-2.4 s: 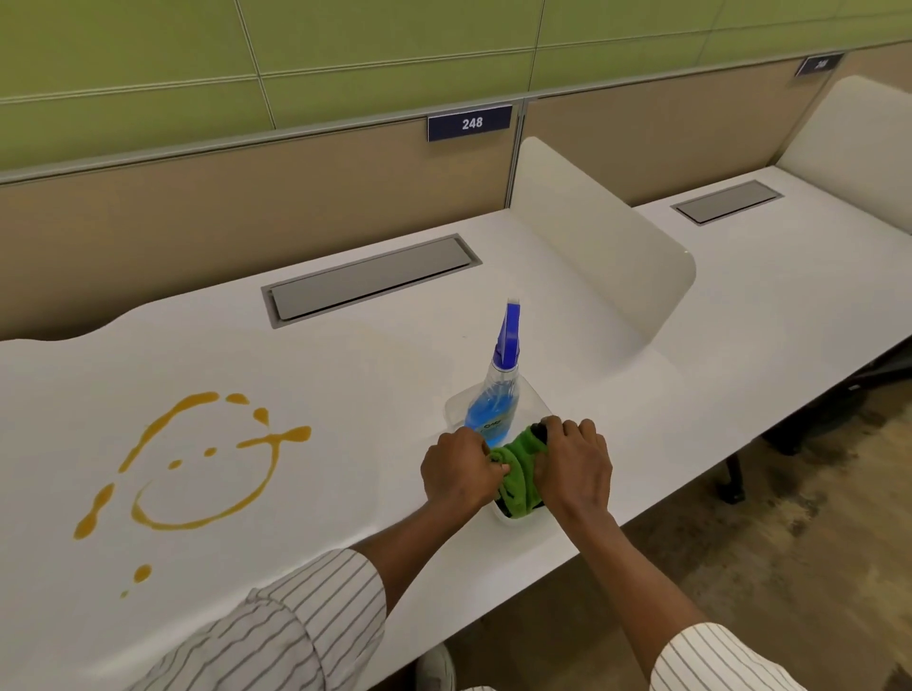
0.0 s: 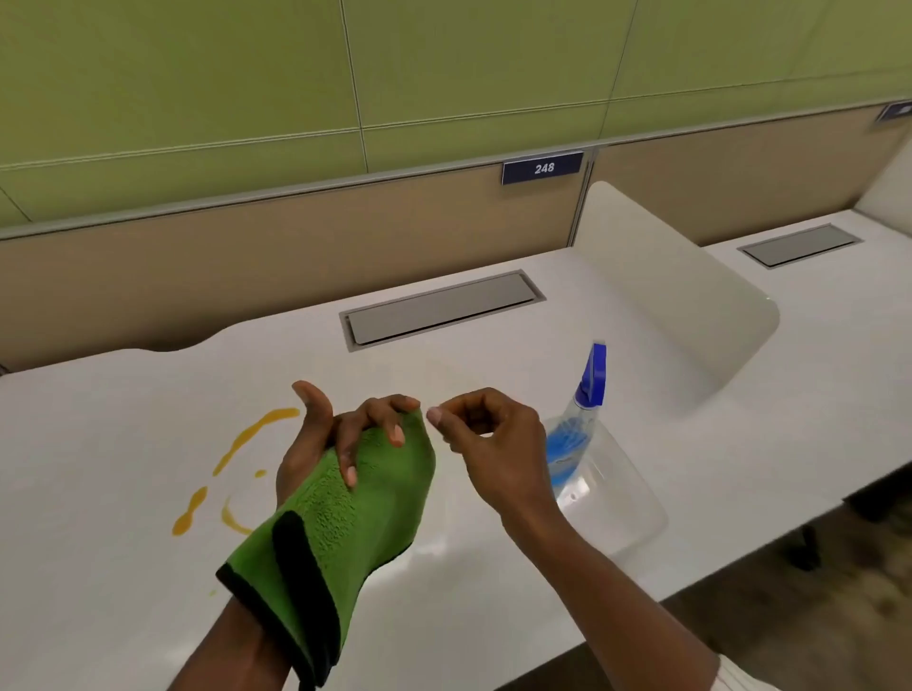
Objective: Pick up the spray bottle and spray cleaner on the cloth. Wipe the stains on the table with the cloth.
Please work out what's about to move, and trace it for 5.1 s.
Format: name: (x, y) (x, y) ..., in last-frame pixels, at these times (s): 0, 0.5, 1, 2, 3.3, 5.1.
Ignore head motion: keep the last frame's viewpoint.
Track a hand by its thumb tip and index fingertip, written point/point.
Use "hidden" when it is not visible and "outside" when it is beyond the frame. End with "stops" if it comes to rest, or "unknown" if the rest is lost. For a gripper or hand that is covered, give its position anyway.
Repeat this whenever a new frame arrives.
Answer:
green cloth with black trim: hidden (354, 537) (329, 557) (244, 535) (266, 586) (245, 673)
blue spray bottle: (576, 425) (576, 425) (572, 430) (433, 535) (470, 402) (478, 383)
right hand: (433, 410)/(446, 412) (556, 406)/(619, 373) (558, 378)/(574, 365) (325, 522)/(344, 510) (455, 372)/(447, 360) (299, 602)/(286, 561)

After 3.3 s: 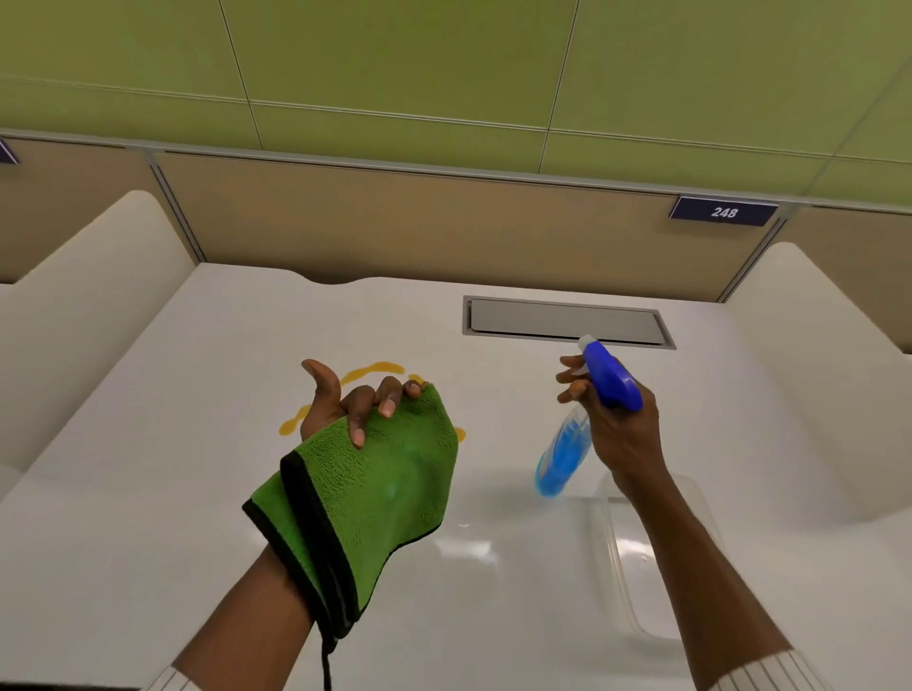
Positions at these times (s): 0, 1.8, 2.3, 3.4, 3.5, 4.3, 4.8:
green cloth with black trim: (362, 503) (318, 565) (444, 519) (361, 488) (348, 498) (398, 499) (427, 427)
blue spray bottle: (580, 423) (562, 408) stops
left hand: (321, 359)/(367, 436) (307, 408)/(304, 492) (266, 493)/(261, 460) (248, 529)/(197, 463) (248, 529)/(197, 463) (256, 532)/(202, 468) (257, 534)/(199, 469)
right hand: (579, 388)/(575, 373) (376, 530)/(372, 491) (456, 496)/(467, 468) (322, 512)/(332, 472) (306, 534)/(315, 489) (378, 556)/(362, 500) (402, 473)/(388, 434)

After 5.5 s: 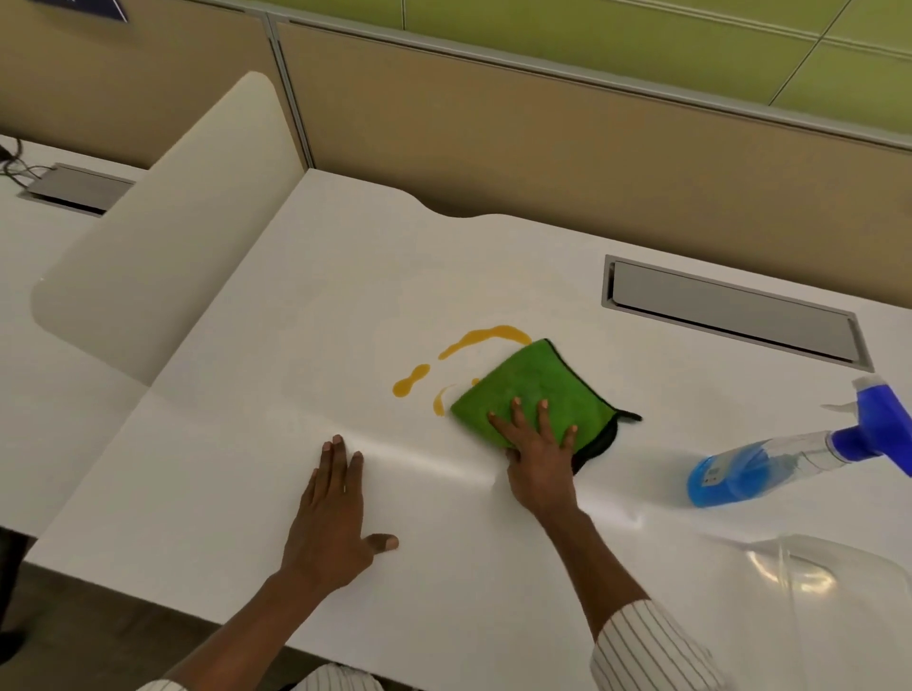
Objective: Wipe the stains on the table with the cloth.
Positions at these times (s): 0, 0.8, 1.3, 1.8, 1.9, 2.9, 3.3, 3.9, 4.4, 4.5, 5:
green cloth with black trim: (537, 403) (517, 389) (561, 345) (517, 385) (528, 364) (479, 330) (461, 393) (431, 354) (449, 430) (431, 413) (463, 332)
right hand: (514, 451)/(493, 409) (514, 440)/(484, 408) (543, 378)/(524, 352) (527, 433)/(495, 411) (530, 406)/(505, 384) (464, 365)/(453, 341) (472, 445)/(439, 428) (430, 404)/(402, 382) (461, 487)/(416, 460) (442, 469)/(398, 443) (468, 379)/(434, 351)

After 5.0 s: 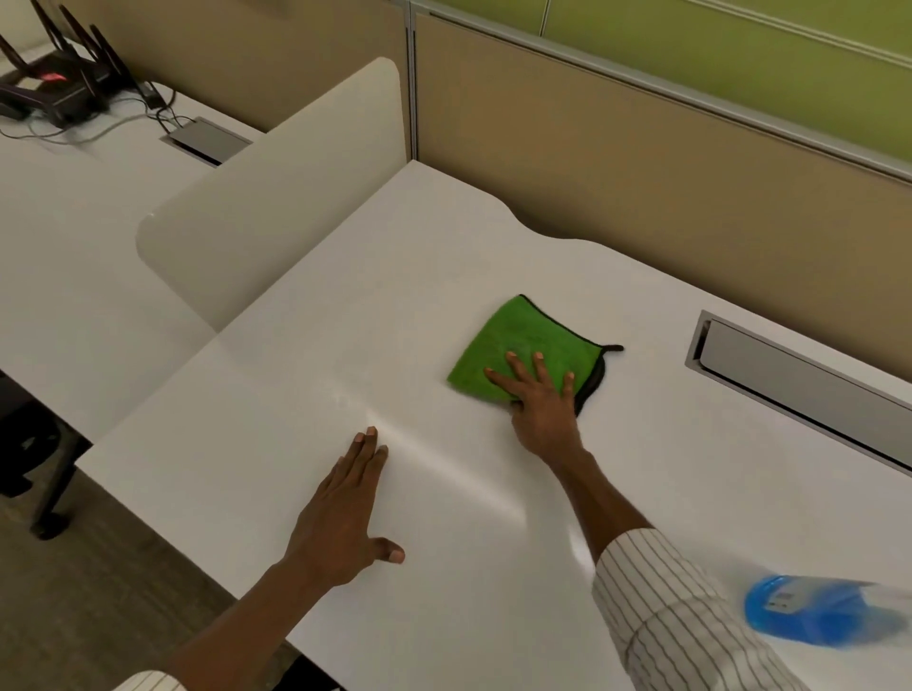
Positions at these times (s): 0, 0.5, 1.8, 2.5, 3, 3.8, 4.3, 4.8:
green cloth with black trim: (526, 356) (621, 448) (466, 389) (567, 563) (442, 444) (470, 485) (516, 453) (504, 503)
left hand: (415, 542)/(375, 430) (414, 542)/(375, 430) (414, 542)/(379, 436) (408, 547)/(380, 440) (355, 546)/(331, 451) stops
right hand: (518, 407)/(490, 368) (561, 463)/(573, 417) (440, 445)/(422, 394) (500, 562)/(532, 508) (420, 510)/(395, 456) (410, 519)/(427, 455) (478, 519)/(475, 447) (441, 542)/(458, 475)

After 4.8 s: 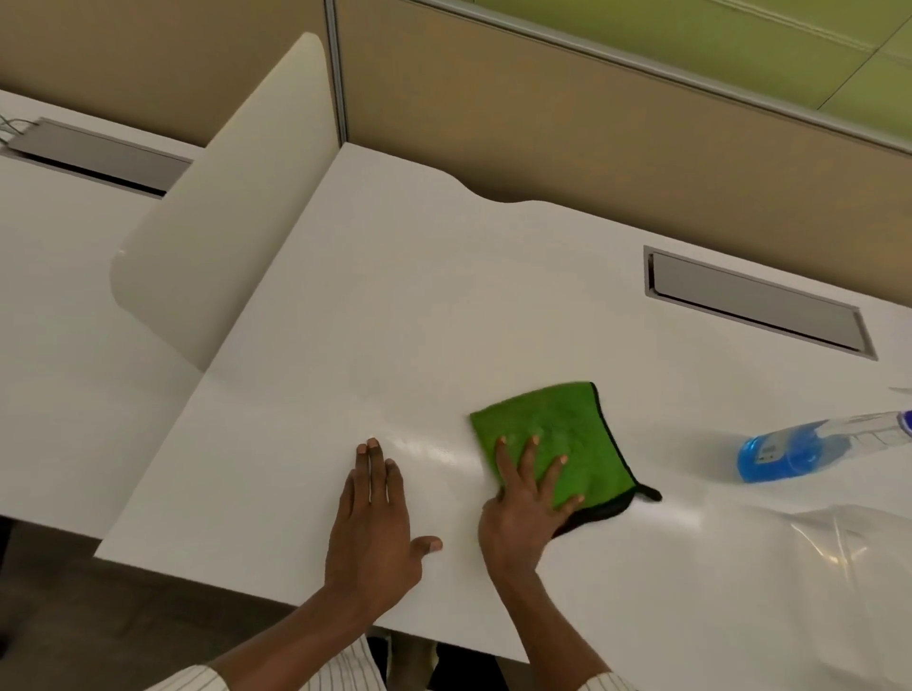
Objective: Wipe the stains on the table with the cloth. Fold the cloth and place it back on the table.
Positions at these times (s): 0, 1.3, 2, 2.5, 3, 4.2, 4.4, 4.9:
green cloth with black trim: (556, 449) (485, 373) (618, 327) (594, 429) (492, 485) (529, 474) (524, 483) (538, 489)
left hand: (446, 528)/(385, 452) (474, 528)/(427, 447) (473, 529)/(427, 446) (475, 529)/(428, 447) (436, 464)/(411, 456) (437, 443)/(441, 426) (431, 454)/(442, 428) (478, 433)/(466, 416)
right hand: (510, 500)/(506, 438) (481, 439)/(448, 394) (597, 364)/(577, 329) (553, 470)/(548, 415) (510, 478)/(493, 446) (633, 469)/(633, 465) (624, 474)/(627, 469) (644, 498)/(634, 470)

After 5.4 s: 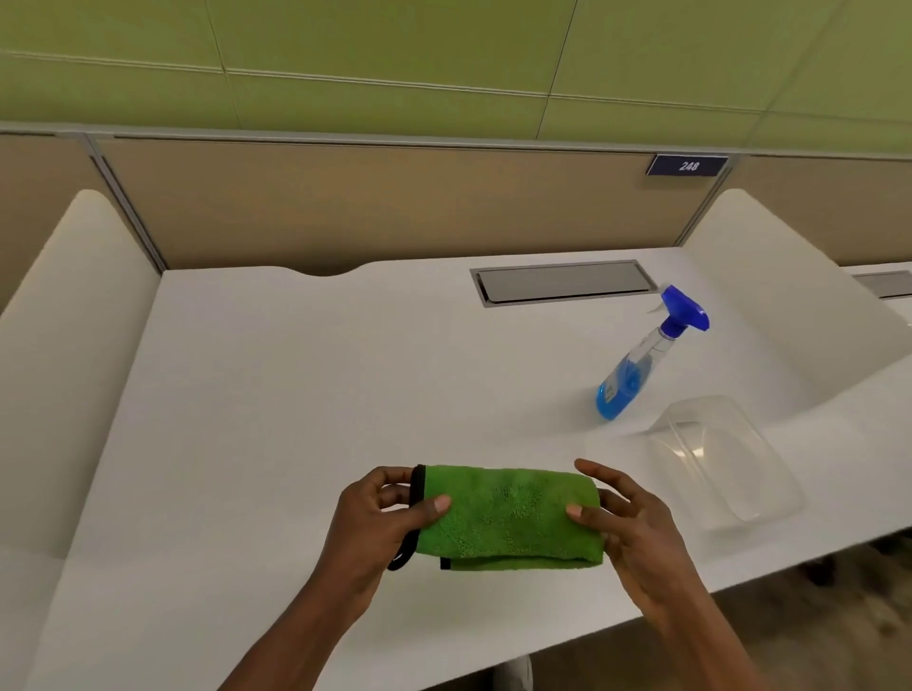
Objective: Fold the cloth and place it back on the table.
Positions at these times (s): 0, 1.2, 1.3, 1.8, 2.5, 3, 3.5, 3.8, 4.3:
green cloth with black trim: (504, 517) (764, 479) (757, 479) (749, 485) (745, 485) (740, 487) (739, 487) (755, 483) (751, 485)
blue spray bottle: (644, 356) (644, 356) (644, 356) (644, 356) (644, 356) (644, 356) (653, 352) (744, 335) (762, 385)
left hand: (447, 504)/(425, 480) (733, 468)/(704, 461) (730, 468)/(700, 461) (733, 469)/(695, 458) (735, 472)/(695, 488) (731, 479)/(689, 488) (734, 478)/(695, 488) stops
right hand: (572, 513)/(576, 465) (785, 453)/(784, 419) (780, 455)/(779, 423) (772, 476)/(767, 451) (748, 454)/(750, 439) (658, 369)/(669, 334) (645, 352)/(655, 334) (732, 339)/(749, 318) (749, 380)/(769, 370)

